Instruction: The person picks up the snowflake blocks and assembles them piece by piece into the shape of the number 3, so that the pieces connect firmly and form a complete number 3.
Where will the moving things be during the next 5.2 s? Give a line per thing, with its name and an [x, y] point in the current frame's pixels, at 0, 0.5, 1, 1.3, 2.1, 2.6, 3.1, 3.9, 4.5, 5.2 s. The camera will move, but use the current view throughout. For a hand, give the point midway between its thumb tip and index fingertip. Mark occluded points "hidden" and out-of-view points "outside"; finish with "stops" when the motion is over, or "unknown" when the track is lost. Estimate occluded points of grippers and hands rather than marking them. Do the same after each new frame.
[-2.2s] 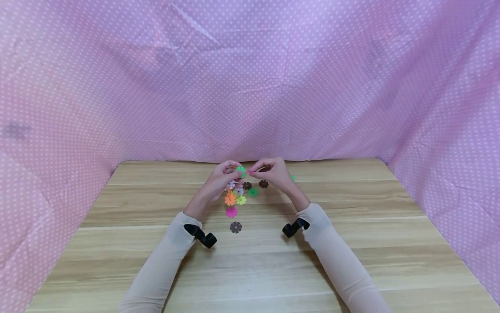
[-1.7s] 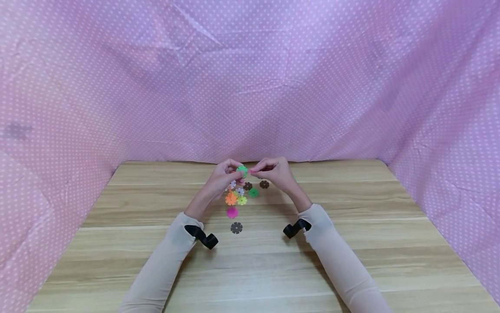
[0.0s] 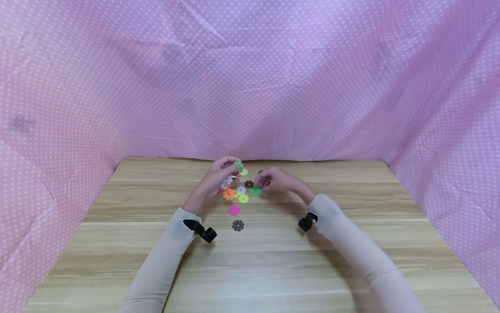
green snowflake block: [255, 190] [255, 191] [258, 193] [259, 186] [258, 168] stops
right hand: [257, 191] [252, 194] [256, 195] [255, 186] [256, 165] stops

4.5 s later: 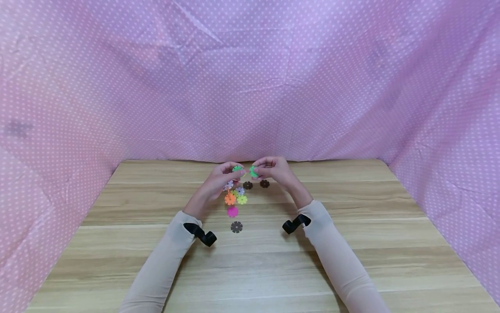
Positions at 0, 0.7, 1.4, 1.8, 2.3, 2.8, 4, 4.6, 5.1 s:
green snowflake block: [254, 172] [254, 172] [253, 170] [252, 169] [250, 167] [250, 167] [244, 162] stops
right hand: [251, 169] [251, 169] [251, 167] [251, 165] [250, 164] [250, 163] [246, 192] [236, 225] [236, 233]

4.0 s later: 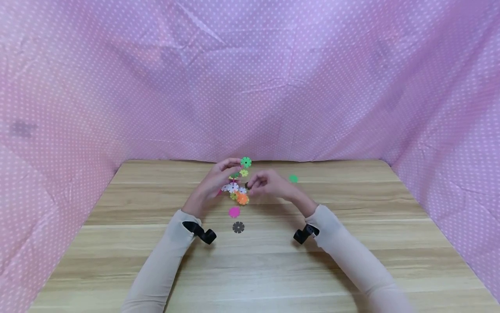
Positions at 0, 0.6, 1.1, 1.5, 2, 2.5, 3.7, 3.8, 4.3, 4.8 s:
multicolored snowflake block assembly: [234, 183] [232, 184] [234, 185] [234, 184] [234, 185] [235, 186] [238, 190] [237, 192] stops
green snowflake block: [246, 163] [246, 163] [246, 164] [246, 164] [247, 165] [249, 166] [249, 169] [248, 171] stops
gray-brown snowflake block: [238, 227] [238, 227] [242, 229] [248, 224] [258, 181] [259, 168] [259, 170] [259, 171] stops
right hand: [248, 192] [238, 225] [237, 233] [245, 226] [257, 183] [258, 169] [256, 171] [255, 172] stops

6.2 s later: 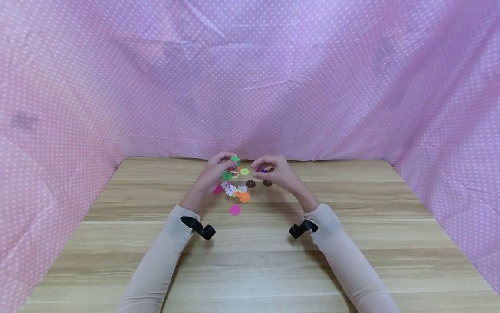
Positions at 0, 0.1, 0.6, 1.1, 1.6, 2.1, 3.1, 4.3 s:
green snowflake block: [235, 162] [233, 161] [231, 160] [231, 160] [233, 162] [236, 162] [243, 167] [244, 167]
gray-brown snowflake block: [243, 160] [241, 158] [239, 158] [239, 158] [242, 160] [244, 161] [253, 167] [252, 167]
magenta snowflake block: [235, 210] [235, 210] [235, 210] [236, 211] [245, 216] [259, 192] [263, 168] [261, 167]
left hand: [235, 162] [232, 161] [230, 160] [231, 160] [232, 162] [235, 163] [243, 168] [244, 168]
right hand: [250, 173] [246, 180] [235, 208] [233, 214] [244, 215] [258, 192] [263, 167] [261, 166]

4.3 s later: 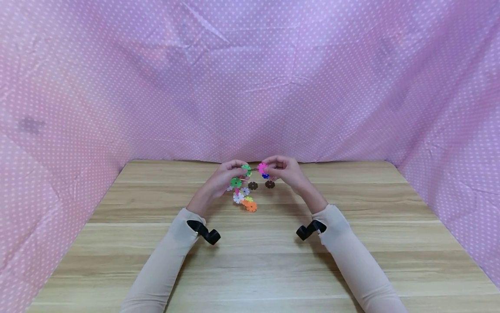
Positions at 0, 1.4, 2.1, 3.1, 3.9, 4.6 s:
green snowflake block: [246, 169] [245, 176] [246, 175] [242, 183] stops
magenta snowflake block: [263, 169] [261, 174] [260, 173] [256, 172] [251, 172] [250, 171]
left hand: [246, 170] [253, 177] [254, 175] [249, 175] stops
right hand: [263, 168] [259, 174] [259, 172] [267, 177] [268, 189] [264, 184]

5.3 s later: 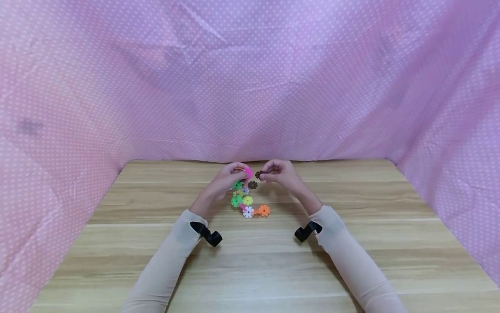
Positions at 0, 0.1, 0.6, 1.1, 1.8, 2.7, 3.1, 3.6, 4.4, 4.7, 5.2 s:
right hand: [260, 175] [259, 175] [258, 176] [259, 175] [258, 177] [257, 177] [256, 175] [284, 171] [296, 178] stops

